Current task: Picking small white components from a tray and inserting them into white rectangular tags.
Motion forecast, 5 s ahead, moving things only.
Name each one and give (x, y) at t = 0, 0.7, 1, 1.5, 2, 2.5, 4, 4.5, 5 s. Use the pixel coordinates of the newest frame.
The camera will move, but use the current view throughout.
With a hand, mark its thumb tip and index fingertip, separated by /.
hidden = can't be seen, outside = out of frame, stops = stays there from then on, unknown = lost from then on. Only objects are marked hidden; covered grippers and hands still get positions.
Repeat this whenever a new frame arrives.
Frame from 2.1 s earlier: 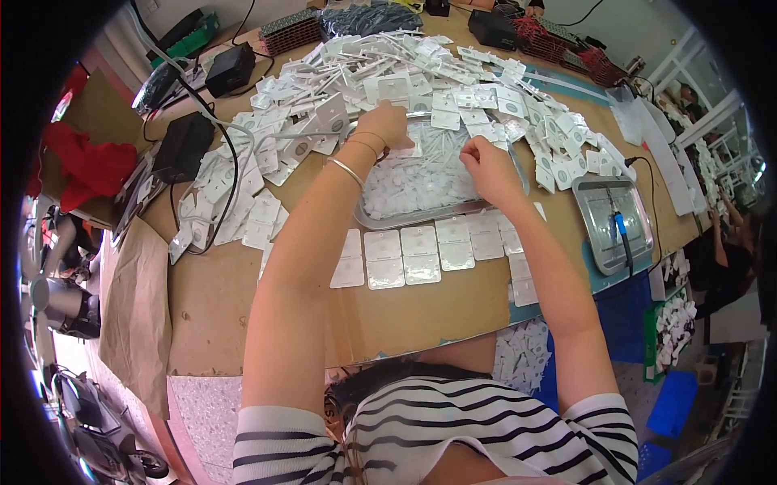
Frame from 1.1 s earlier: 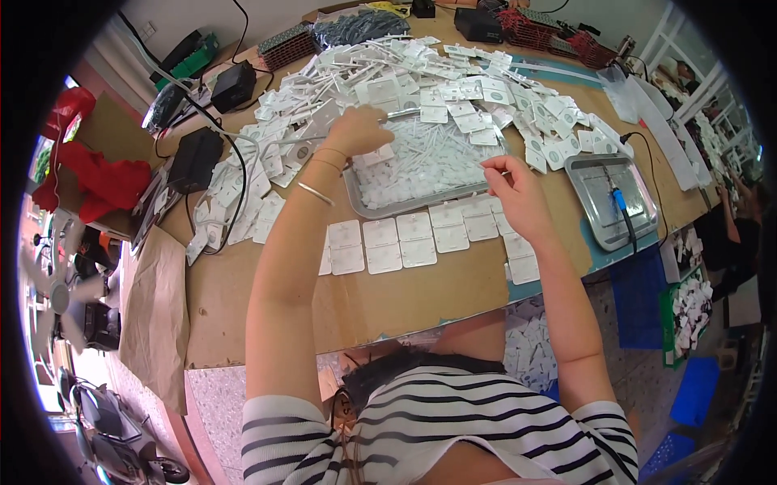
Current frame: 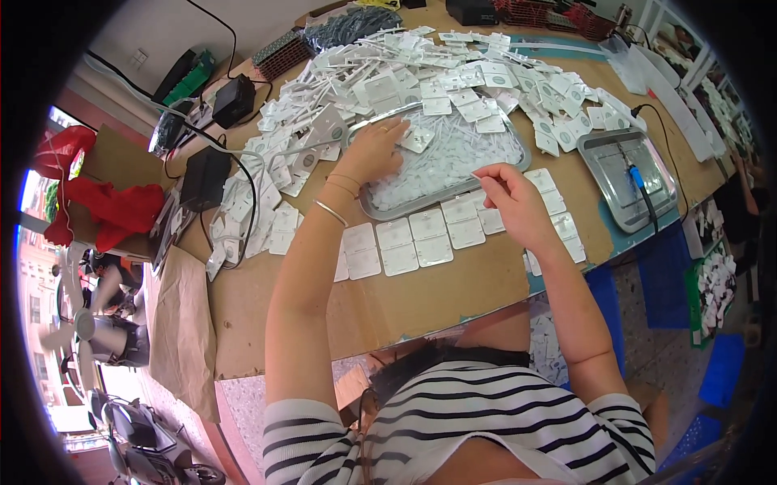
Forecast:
white rectangular tag: (415, 138) (428, 200) (413, 211) (376, 214) (346, 209) (350, 212) (393, 231) (437, 251) (506, 260)
small white plastic pin: (475, 176) (438, 200) hidden hidden hidden hidden hidden hidden hidden
small white plastic component: hidden hidden hidden hidden hidden (428, 145) (420, 197) (447, 222) hidden
left hand: (397, 144)/(406, 130) (427, 210)/(427, 194) (413, 216)/(421, 207) (383, 212)/(393, 214) (350, 204)/(365, 207) (355, 201)/(369, 206) (394, 218)/(433, 233) (442, 247)/(445, 251) (515, 268)/(488, 279)
right hand: (484, 181)/(476, 177) (457, 206)/(453, 198) (450, 214)/(451, 203) (436, 182)/(435, 186) (423, 146)/(431, 145) (429, 147)/(432, 145) (421, 207)/(433, 196) (458, 221)/(469, 203) (539, 228)/(539, 223)

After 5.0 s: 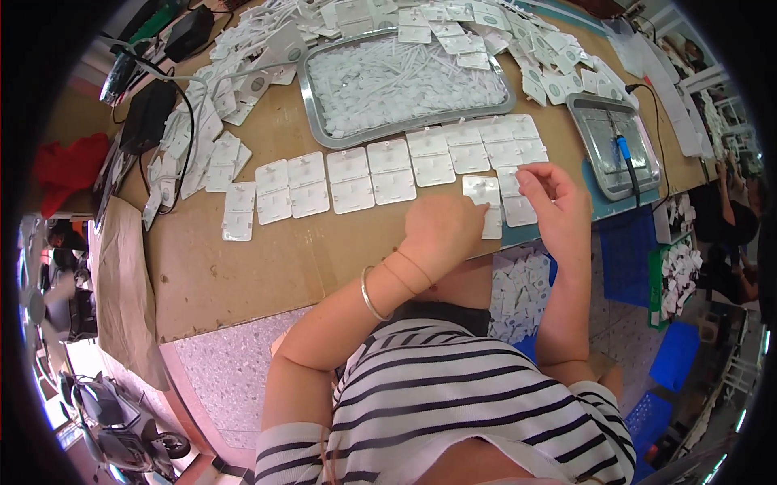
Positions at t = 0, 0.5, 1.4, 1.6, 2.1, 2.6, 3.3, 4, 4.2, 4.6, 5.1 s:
white rectangular tag: (284, 47) (278, 37) (367, 115) (367, 112) (362, 125) (287, 113) (286, 122) (359, 137) (361, 138) (384, 154) (431, 226)
small white plastic component: hidden hidden hidden hidden hidden (366, 69) (345, 89) (363, 105) (371, 107) (395, 134) hidden
left hand: (489, 217)/(456, 226) (299, 41)/(269, 32) (365, 122)/(367, 113) (368, 127)/(372, 114) (355, 132)/(359, 128) (275, 116)/(296, 115) (285, 121)/(323, 116) (334, 125)/(390, 138) (336, 128)/(387, 154) (384, 168)/(368, 175) (426, 225)/(406, 247)
right hand: (524, 177)/(523, 172) (470, 116)/(472, 113) (401, 105)/(393, 94) (397, 121)/(387, 112) (375, 134)/(393, 142) (371, 72)/(373, 67) (363, 113)/(346, 95) (363, 122)/(372, 118) (366, 119)/(382, 110) (387, 140)/(417, 111) (454, 207)/(459, 176)

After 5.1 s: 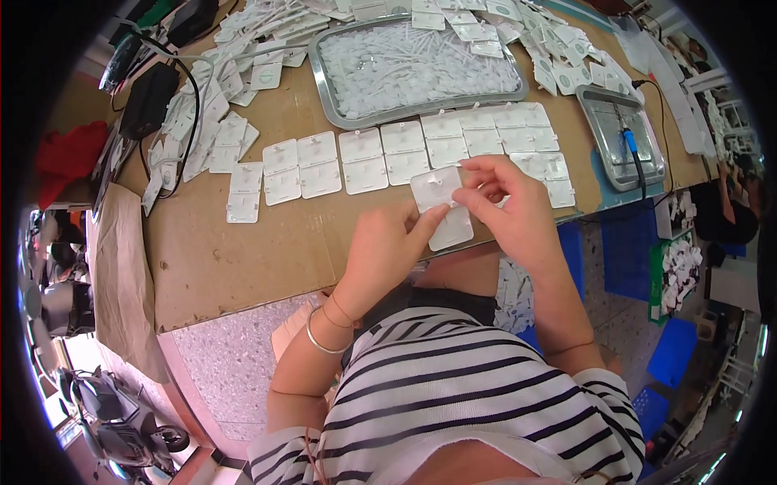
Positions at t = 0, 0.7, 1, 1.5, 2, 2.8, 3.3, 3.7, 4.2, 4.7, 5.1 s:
white rectangular tag: (442, 207) (456, 201) stops
white rectangular tag: (267, 68) (269, 65) (261, 79) (340, 103) (356, 108) (368, 116) (280, 104) (287, 101) (341, 113) (347, 114) (378, 187)
small white plastic pin: hidden hidden hidden (421, 60) (394, 78) hidden hidden hidden hidden hidden hidden
small white plastic component: hidden hidden hidden hidden hidden hidden (359, 65) (375, 43) (362, 81) (369, 85) hidden
left hand: (437, 207)/(415, 230) (286, 72)/(251, 74) (283, 85)/(258, 88) (361, 112)/(346, 103) (366, 117)/(365, 109) (358, 119)/(364, 128) (268, 101)/(288, 112) (298, 98)/(319, 106) (316, 102)/(369, 103) (326, 108)/(379, 126) (354, 172)/(361, 183)
right hand: (466, 188)/(471, 158) (495, 139)/(498, 125) (438, 66)/(441, 57) (427, 59)/(430, 56) (410, 77)/(411, 76) (388, 119)/(390, 123) (361, 67)/(370, 62) (381, 46)/(376, 43) (364, 100)/(369, 96) (360, 98)/(379, 78) (392, 159)/(396, 135)

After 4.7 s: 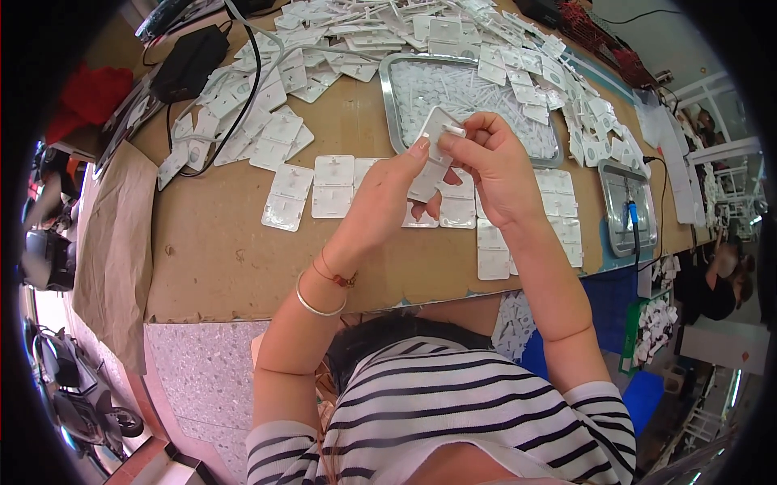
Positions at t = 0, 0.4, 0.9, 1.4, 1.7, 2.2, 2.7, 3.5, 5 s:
white rectangular tag: (433, 153) (443, 227) (461, 256) stops
white rectangular tag: (316, 84) (316, 84) (316, 84) (316, 60) (334, 52) (455, 145) (451, 151) (449, 151) (372, 120)
small white plastic pin: hidden hidden hidden hidden (475, 131) (453, 152) hidden hidden hidden
left hand: (417, 141)/(452, 170) (428, 209)/(420, 218) (422, 177)/(386, 189) (326, 84)/(317, 84) (330, 60)/(321, 71) (448, 156)/(451, 147) (434, 148)/(440, 154) (430, 154)/(437, 154) (376, 116)/(383, 114)
right hand: (445, 140)/(462, 125) (458, 205)/(463, 182) (514, 187)/(513, 184) (489, 129)/(491, 128) (479, 132)/(484, 134) (470, 161)/(471, 154) (453, 164)/(455, 166) (450, 168)/(454, 163) (438, 91)/(435, 81)

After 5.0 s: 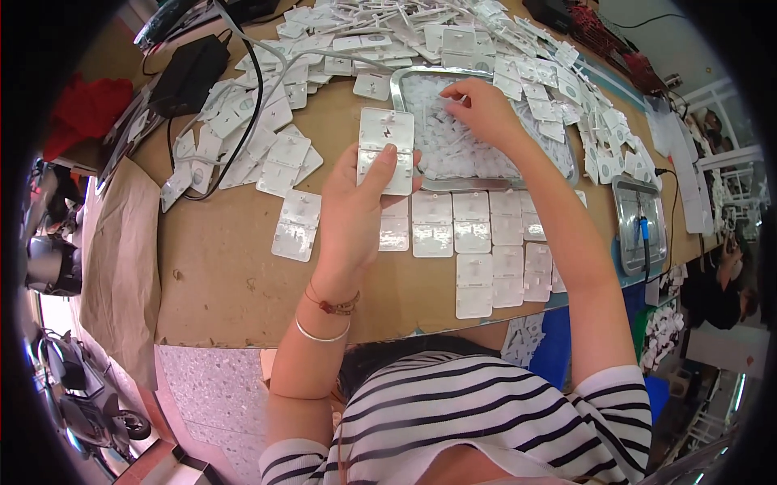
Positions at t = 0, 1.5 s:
white rectangular tag: (386, 150) (445, 173)
small white plastic component: (444, 101) (467, 146)
left hand: (390, 144)/(397, 138) (454, 186)/(449, 170)
right hand: (452, 105)/(448, 94) (461, 166)/(467, 161)

